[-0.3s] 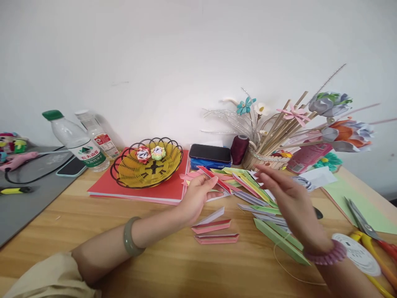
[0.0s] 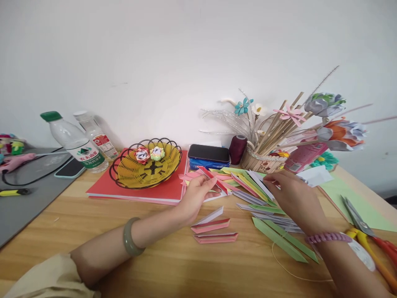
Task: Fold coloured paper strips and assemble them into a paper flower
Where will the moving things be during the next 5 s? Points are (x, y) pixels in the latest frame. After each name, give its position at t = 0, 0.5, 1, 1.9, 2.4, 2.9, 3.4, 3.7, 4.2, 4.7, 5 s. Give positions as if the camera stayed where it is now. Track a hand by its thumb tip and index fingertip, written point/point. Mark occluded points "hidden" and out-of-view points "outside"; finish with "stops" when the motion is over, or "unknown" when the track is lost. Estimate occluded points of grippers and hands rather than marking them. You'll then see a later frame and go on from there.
stack of folded red, green and pink paper strips: (214, 180) (214, 180) (218, 185) (221, 184) (219, 184) (217, 183) (218, 184) (219, 186) (217, 184) (205, 173) (206, 174)
folded yellow paper strip: hidden hidden hidden hidden hidden hidden (243, 178) (239, 190) (261, 170) hidden hidden
left hand: (220, 178)/(221, 180) (220, 179)/(222, 178) (225, 182)/(226, 182) (228, 186)/(228, 191) (225, 183)/(228, 186) (221, 180)/(223, 184) (223, 182)/(224, 184) (224, 183)/(225, 182) (220, 180)/(220, 183) (204, 168)/(206, 165) (205, 169)/(206, 167)
right hand: (268, 179)/(264, 182) (256, 184)/(256, 189) (240, 187)/(242, 188) (233, 200)/(222, 191) (235, 197)/(228, 184) (254, 186)/(254, 190) (249, 184)/(247, 187) (241, 187)/(239, 191) (268, 175)/(264, 172) (231, 186)/(230, 189) (251, 174)/(245, 178)

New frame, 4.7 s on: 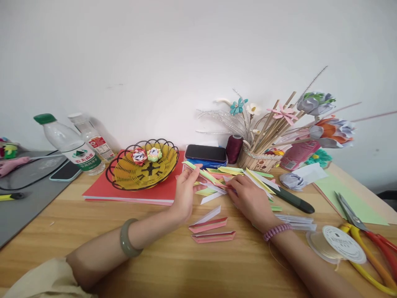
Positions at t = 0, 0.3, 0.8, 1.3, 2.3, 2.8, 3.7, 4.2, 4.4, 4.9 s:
stack of folded red, green and pink paper strips: (202, 173) (203, 173) (214, 183) (216, 183) (221, 188) (215, 186) (221, 186) (234, 175) (234, 176) (231, 179)
single folded pink paper strip: hidden (239, 163) (218, 181) (219, 181) (221, 186) hidden hidden hidden hidden hidden
small bundle of folded pink paper strips: (208, 225) (208, 225) (208, 225) (208, 225) (208, 225) (208, 225) (208, 225) (208, 225) (208, 225) (212, 213)
left hand: (201, 168)/(203, 165) (202, 169)/(203, 167) (218, 180)/(220, 178) (221, 183)/(225, 180) (227, 189)/(230, 190) (221, 182)/(225, 188) (221, 182)/(221, 184) (222, 208)/(221, 201) (220, 224)/(212, 215) (216, 211)/(208, 211)
right hand: (228, 186)/(227, 188) (247, 172)/(242, 177) (234, 188)/(229, 188) (230, 189)/(226, 188) (227, 192)/(230, 197) (225, 194)/(219, 187) (233, 190)/(223, 189) (244, 184)/(237, 181) (245, 184)/(238, 181) (242, 188)/(233, 184)

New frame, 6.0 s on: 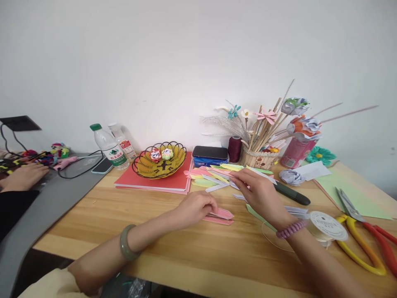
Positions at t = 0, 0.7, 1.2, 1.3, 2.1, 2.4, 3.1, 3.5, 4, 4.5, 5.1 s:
stack of folded red, green and pink paper strips: (224, 172) (221, 174) (214, 192) (217, 199) (219, 212) (219, 214) (212, 215) (210, 213) (212, 223) (211, 222) (211, 210)
small bundle of folded pink paper strips: (218, 213) (219, 214) (220, 215) (220, 215) (216, 218) (217, 220) (213, 222) (214, 222) hidden hidden hidden
left hand: (210, 207)/(216, 214) (218, 231)/(222, 217) (212, 218)/(220, 215) (212, 217)/(221, 213) (212, 217)/(218, 205) (209, 219)/(207, 221) (205, 231)/(207, 227) (204, 231)/(206, 228) (206, 227)/(210, 223) (206, 227)/(212, 221) (208, 210)/(215, 210)
right hand: (232, 178)/(227, 177) (230, 181)/(226, 180) (221, 194)/(217, 195) (220, 199)/(216, 200) (224, 213)/(211, 208) (225, 214)/(217, 214) (221, 216)/(216, 217) (224, 212)/(220, 215) (219, 229)/(217, 229) (220, 227)/(218, 225) (222, 216)/(212, 205)

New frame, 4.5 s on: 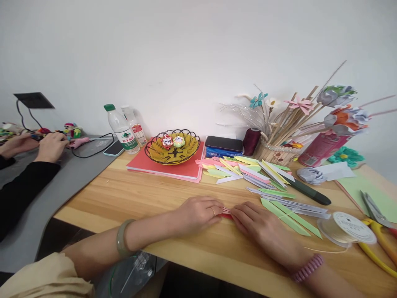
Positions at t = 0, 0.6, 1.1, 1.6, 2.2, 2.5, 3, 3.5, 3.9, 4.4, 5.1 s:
stack of folded red, green and pink paper strips: (226, 212) (225, 202) (223, 192) (223, 192) (225, 192) (225, 193) (223, 194) (237, 190) (234, 199) stops
left hand: (220, 217)/(226, 212) (223, 200)/(229, 201) (219, 199)/(220, 182) (222, 204)/(218, 183) (226, 212)/(222, 187) (225, 211)/(224, 187) (219, 196)/(219, 171) (218, 189)/(216, 170) (211, 221)/(213, 217) (209, 218)/(212, 218) (213, 214)/(218, 214)
right hand: (236, 218)/(232, 216) (237, 207)/(226, 196) (238, 202)/(227, 190) (241, 203)/(227, 190) (239, 207)/(227, 187) (238, 206)/(227, 188) (240, 202)/(226, 191) (242, 195)/(237, 190) (238, 207)/(234, 199) (225, 223)/(221, 230) (226, 228)/(222, 232)

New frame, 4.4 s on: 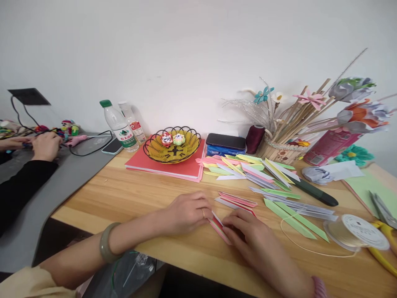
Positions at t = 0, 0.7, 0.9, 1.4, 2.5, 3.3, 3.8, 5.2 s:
stack of folded red, green and pink paper strips: (237, 202) (237, 202) (237, 202) (237, 202) (237, 202) (237, 202) (237, 202) (232, 187)
small bundle of folded pink paper strips: (219, 224) (219, 224) (227, 227) (227, 223) (236, 213) (239, 208) (239, 211) (225, 175)
small bundle of folded pink paper strips: (219, 231) (218, 227) (222, 229) (226, 228) (233, 229) (238, 211) (239, 213) hidden
left hand: (211, 220)/(213, 219) (215, 216)/(219, 216) (216, 217)/(219, 222) (223, 215)/(223, 219) (225, 209)/(226, 213) (233, 207)/(234, 202) (239, 216)/(238, 206) (235, 182)/(233, 182)
right hand: (227, 225)/(223, 232) (228, 230)/(224, 234) (226, 231)/(222, 232) (241, 234)/(228, 230) (249, 233)/(241, 230) (251, 219)/(244, 214) (247, 218)/(240, 204) (246, 186)/(245, 192)

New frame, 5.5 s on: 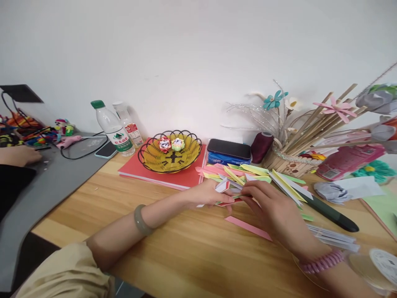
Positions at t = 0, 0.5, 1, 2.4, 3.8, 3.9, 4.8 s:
stack of folded red, green and pink paper strips: (233, 201) (236, 187) (239, 193) (241, 195) (241, 192) (246, 185) (263, 187)
single folded pink paper strip: (247, 228) (244, 228) (249, 209) (245, 193) hidden hidden hidden
small bundle of folded pink paper strips: (223, 186) (217, 180) (220, 186) (222, 189) (214, 192) (214, 190) (227, 196)
left hand: (237, 200)/(238, 198) (234, 194)/(233, 192) (238, 203)/(236, 200) (240, 208)/(240, 203) (233, 182)/(234, 191) (226, 177)/(228, 182) (237, 189)/(238, 186)
right hand: (247, 196)/(244, 196) (254, 222)/(255, 229) (255, 209)/(250, 205) (250, 215)/(235, 202) (262, 198)/(249, 190) (258, 194)/(252, 189) (232, 206)/(233, 210)

